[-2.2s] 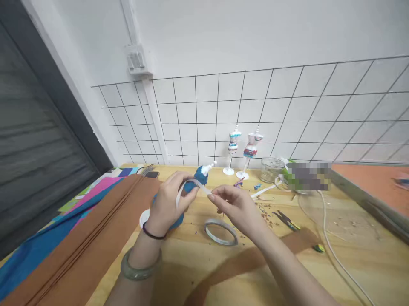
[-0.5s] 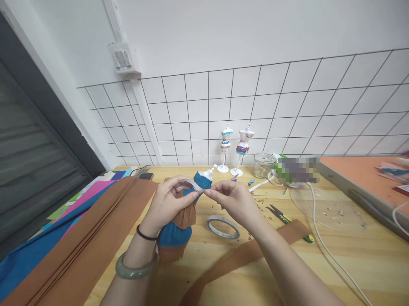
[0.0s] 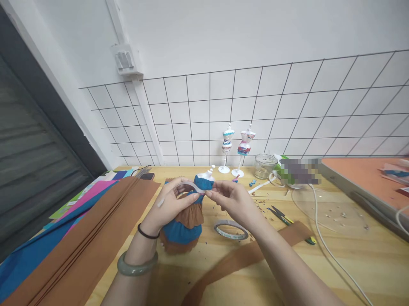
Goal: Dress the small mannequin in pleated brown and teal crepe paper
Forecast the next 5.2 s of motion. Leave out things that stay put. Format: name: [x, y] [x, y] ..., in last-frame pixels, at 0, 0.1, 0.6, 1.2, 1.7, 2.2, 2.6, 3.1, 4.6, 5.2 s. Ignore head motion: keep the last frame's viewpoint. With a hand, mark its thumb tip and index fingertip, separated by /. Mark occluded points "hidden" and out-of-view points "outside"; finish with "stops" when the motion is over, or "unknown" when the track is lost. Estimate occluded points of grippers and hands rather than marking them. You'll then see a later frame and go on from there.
small mannequin in teal and brown dress: [189, 214] [190, 214] [188, 214] [186, 217] [186, 219] [188, 218] [187, 218] [189, 216] [187, 224] [171, 218]
roll of white tape: [231, 230] [228, 233] [228, 237] [224, 233] [216, 229] [223, 229] [222, 230] [222, 225] [229, 229] [213, 227]
left hand: [199, 195]/[198, 188] [202, 197]/[198, 188] [200, 195]/[193, 185] [198, 194]/[194, 185] [199, 195]/[194, 185] [202, 192]/[198, 185] [202, 192]/[197, 184] [189, 181]/[197, 185] [204, 194]/[198, 174] [194, 197]/[189, 170]
right hand: [206, 190]/[206, 193] [205, 190]/[207, 195] [207, 199]/[205, 192] [206, 197]/[207, 199] [208, 195]/[209, 200] [205, 193]/[211, 197] [206, 193]/[211, 193] [207, 192]/[210, 178] [209, 199]/[210, 179] [208, 192]/[205, 191]

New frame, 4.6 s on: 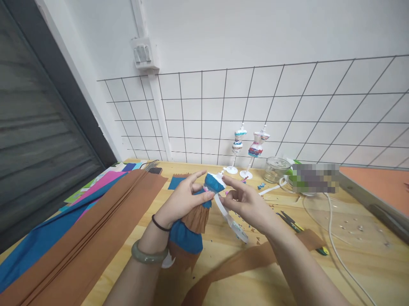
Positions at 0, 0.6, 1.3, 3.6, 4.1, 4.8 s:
small mannequin in teal and brown dress: [195, 220] [180, 213] [175, 216] [175, 219] [173, 222] [163, 203]
roll of white tape: [237, 229] [220, 226] [220, 226] [211, 229] stops
yellow and black thread snips: [298, 229] [298, 229] [298, 229] [270, 219] [217, 213] [212, 205]
left hand: [215, 192]/[207, 172] [204, 194]/[199, 167] [198, 193]/[193, 167] [199, 194]/[195, 174] [199, 196]/[194, 185] [192, 193]/[192, 184]
right hand: [219, 197]/[220, 177] [217, 191]/[214, 189] [213, 191]/[218, 201] [270, 204]/[261, 203] [196, 209]/[201, 220] [214, 209]/[216, 213]

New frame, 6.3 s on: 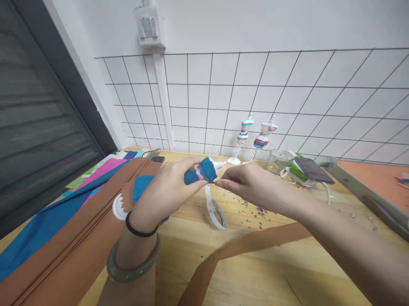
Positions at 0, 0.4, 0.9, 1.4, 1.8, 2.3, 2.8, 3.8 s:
small mannequin in teal and brown dress: [179, 186] [177, 188] [180, 195] [174, 191] [170, 188] [173, 188] [190, 195] [211, 210]
roll of white tape: [217, 214] [215, 215] [210, 210] [210, 210] [211, 200] [214, 171] stops
yellow and black thread snips: [216, 183] [216, 184] [216, 171] [221, 194] [217, 189] [224, 176] [209, 190] hidden
left hand: [205, 178]/[209, 171] [204, 175]/[207, 164] [198, 167]/[196, 156] [192, 161]/[187, 152] [183, 155]/[178, 146] [187, 156]/[181, 149] [207, 163]/[201, 154] [227, 174]/[227, 167]
right hand: [217, 181]/[238, 193] [218, 183]/[230, 196] [218, 176]/[221, 170] [218, 198]/[222, 195] [216, 193]/[216, 188] [220, 176]/[222, 175] [210, 194]/[208, 191] [230, 176]/[227, 178]

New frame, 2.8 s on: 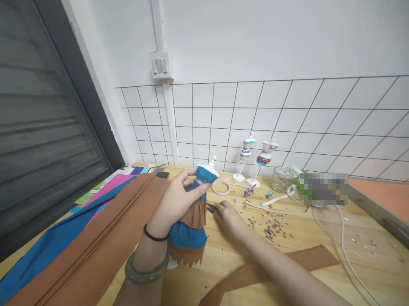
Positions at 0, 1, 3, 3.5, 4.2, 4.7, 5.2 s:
small mannequin in teal and brown dress: [195, 216] [216, 233] [198, 203] [197, 205] [202, 208] [213, 224] [233, 260]
yellow and black thread snips: [214, 209] hidden [227, 217] stops
narrow brown crepe paper strip: [258, 272] [258, 272] hidden [272, 270] [266, 258] [276, 268] [276, 268]
left hand: [211, 184]/[206, 174] [231, 196]/[231, 187] [200, 182]/[197, 168] [201, 189]/[199, 175] [205, 198]/[200, 170] [213, 208]/[209, 172] unknown
right hand: [215, 213]/[213, 210] [233, 197]/[231, 199] unknown

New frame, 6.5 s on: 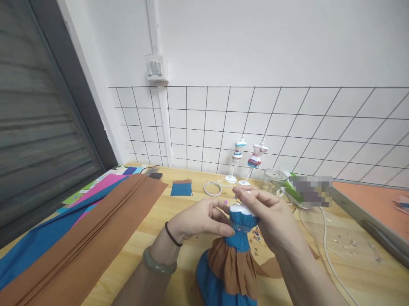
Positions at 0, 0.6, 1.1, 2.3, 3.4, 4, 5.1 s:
small mannequin in teal and brown dress: [233, 258] [179, 217] [175, 207] [208, 224] stops
narrow brown crepe paper strip: [268, 269] [268, 269] [246, 264] [237, 256] [238, 255] [235, 252] [230, 251]
left hand: [236, 239]/[235, 219] [193, 191]/[189, 175] [182, 187]/[164, 161] [217, 201]/[207, 173] [217, 202]/[210, 176] [217, 196]/[203, 172] [215, 194]/[198, 168]
right hand: [240, 191]/[238, 201] [222, 206]/[218, 200] [209, 221]/[207, 228] [220, 201]/[223, 208] [221, 198]/[223, 207] [220, 203]/[217, 199] [220, 201]/[216, 185]

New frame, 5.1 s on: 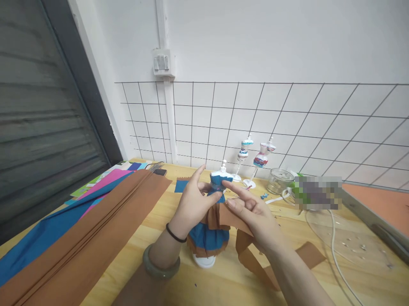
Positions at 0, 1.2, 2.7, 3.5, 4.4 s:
small mannequin in teal and brown dress: [212, 219] [215, 231] stops
left hand: [222, 192]/[204, 165] [229, 198]/[211, 169] [225, 202]/[211, 170] [226, 203]/[212, 171] [228, 203]/[215, 170]
right hand: [228, 199]/[222, 182] [233, 199]/[237, 183] [235, 200]/[235, 181] [235, 200]/[236, 180] [236, 200]/[239, 178]

